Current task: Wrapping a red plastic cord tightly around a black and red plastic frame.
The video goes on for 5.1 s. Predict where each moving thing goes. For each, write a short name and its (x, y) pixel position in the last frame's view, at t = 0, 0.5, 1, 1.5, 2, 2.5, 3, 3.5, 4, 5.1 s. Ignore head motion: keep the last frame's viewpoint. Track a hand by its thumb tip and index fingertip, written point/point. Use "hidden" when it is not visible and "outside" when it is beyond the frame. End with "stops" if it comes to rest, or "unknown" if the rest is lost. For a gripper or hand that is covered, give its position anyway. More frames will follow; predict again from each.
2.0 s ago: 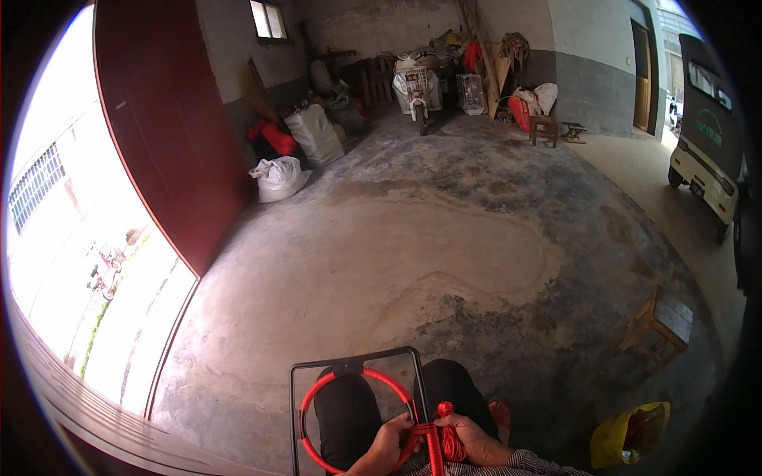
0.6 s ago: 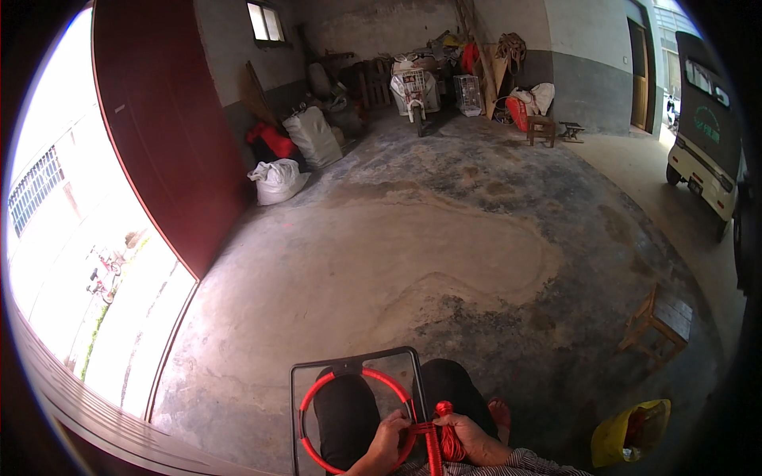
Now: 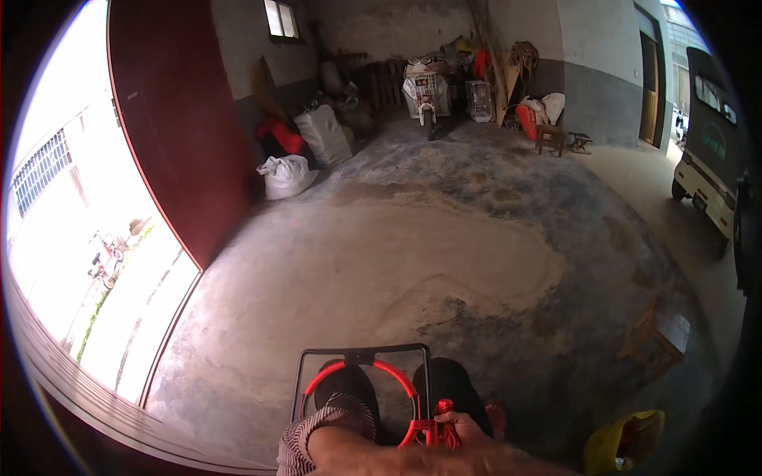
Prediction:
bundle of red plastic cord: (449, 426) (442, 416) (443, 410) (443, 409) (442, 410) (444, 410) (442, 410) (444, 423) (447, 438) (447, 435)
left hand: outside/(507, 424) outside outside outside outside outside/(536, 473) outside/(520, 472) (493, 434)/(510, 418) (439, 407)/(445, 398) (422, 413)/(424, 409)
right hand: (438, 416)/(423, 424) (434, 421)/(421, 427) (436, 419)/(414, 426) (436, 421)/(417, 426) (445, 418)/(431, 422) (437, 420)/(423, 425) (434, 421)/(422, 425) (443, 437)/(433, 423) (439, 420)/(426, 421) (439, 422)/(428, 424)

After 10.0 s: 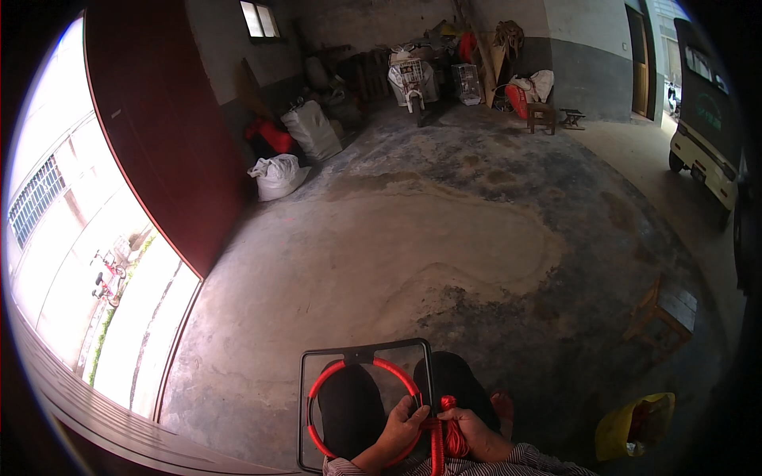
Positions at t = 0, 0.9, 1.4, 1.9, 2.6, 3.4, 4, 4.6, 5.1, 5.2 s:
bundle of red plastic cord: (452, 428) (453, 428) (453, 431) (452, 425) (455, 428) (452, 429) (457, 429) (575, 387) (418, 385) (394, 395)
left hand: (426, 408)/(428, 403) (426, 408)/(428, 403) (428, 409)/(429, 405) (405, 425)/(419, 421) (410, 428)/(425, 421) (414, 428)/(423, 422) (413, 426)/(424, 418) (413, 424)/(426, 417) (400, 422)/(401, 400) (410, 427)/(413, 405)
right hand: (443, 415)/(432, 417) (443, 415)/(432, 417) (443, 418)/(432, 421) (444, 412)/(431, 413) (446, 423)/(441, 414) (442, 420)/(438, 416) (446, 419)/(446, 414) (582, 361)/(579, 362) (430, 394)/(435, 380) (447, 403)/(456, 388)

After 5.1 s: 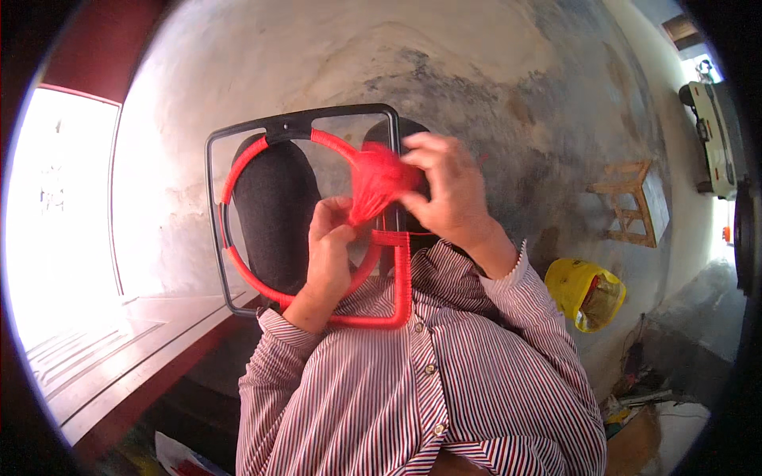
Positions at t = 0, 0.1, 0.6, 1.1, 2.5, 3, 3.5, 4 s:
bundle of red plastic cord: (379, 178) (343, 189) (408, 213) (593, 250) (446, 268) (364, 236) (524, 234) (459, 238)
left hand: (352, 230)/(352, 197) (365, 236)/(367, 203) (375, 234)/(387, 223) (368, 223)/(381, 213) (345, 206)/(385, 207) (345, 233)/(349, 218) (347, 203)/(365, 197) (359, 215)/(389, 214)
right hand: (396, 195)/(405, 174) (418, 209)/(431, 188) (426, 231)/(429, 213) (631, 250)/(623, 208) (446, 270)/(441, 236) (376, 224)/(361, 189) (517, 213)/(513, 213) (441, 234)/(438, 228)

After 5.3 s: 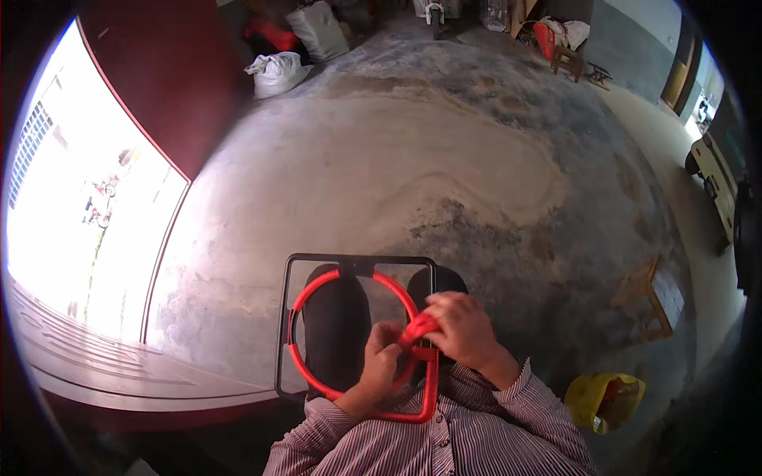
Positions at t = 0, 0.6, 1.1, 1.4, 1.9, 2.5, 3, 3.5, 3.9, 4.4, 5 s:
bundle of red plastic cord: (416, 330) (465, 330) (531, 347) (478, 348) (607, 317) (450, 368) (419, 328) (573, 327) (477, 358) (505, 359) (499, 353)
left hand: (399, 347)/(401, 326) (406, 348)/(412, 339) (407, 350)/(415, 347) (415, 355)/(414, 351) (397, 339)/(415, 347) (403, 334)/(423, 337) (391, 346)/(391, 334) (391, 329)/(409, 326) (401, 333)/(424, 326) (405, 346)/(410, 346) (405, 356)/(417, 353)
right hand: (429, 329)/(432, 313) (482, 333)/(479, 321) (535, 318)/(531, 307) (458, 339)/(463, 339) (618, 282)/(615, 295) (439, 364)/(434, 330) (417, 341)/(419, 316) (588, 303)/(582, 307) (462, 355)/(461, 354) (523, 340)/(519, 348) (485, 338)/(482, 337)

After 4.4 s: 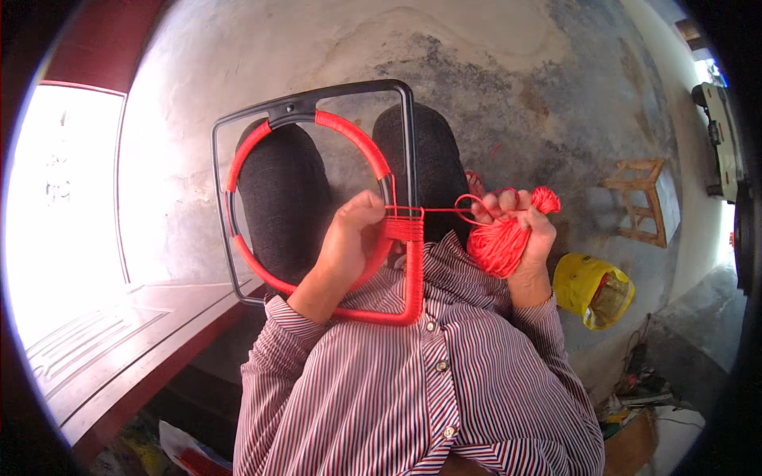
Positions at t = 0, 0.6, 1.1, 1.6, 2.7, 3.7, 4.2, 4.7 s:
bundle of red plastic cord: (508, 232) (502, 223) (448, 242) (452, 233) (484, 196) (461, 194) (520, 208) (478, 235)
left hand: (376, 211)/(383, 211) (377, 227)/(393, 220) (378, 229)/(396, 222) (387, 225)/(389, 231) (379, 213)/(384, 213) (379, 213)/(392, 202) (382, 220)/(393, 201) (394, 222)/(393, 213)
right hand: (533, 211)/(526, 220) (484, 202)/(478, 199) (417, 237)/(426, 240) (422, 221)/(430, 224) (459, 178)/(467, 170) (478, 206)/(475, 182) (510, 192)/(503, 184) (455, 239)/(449, 213)

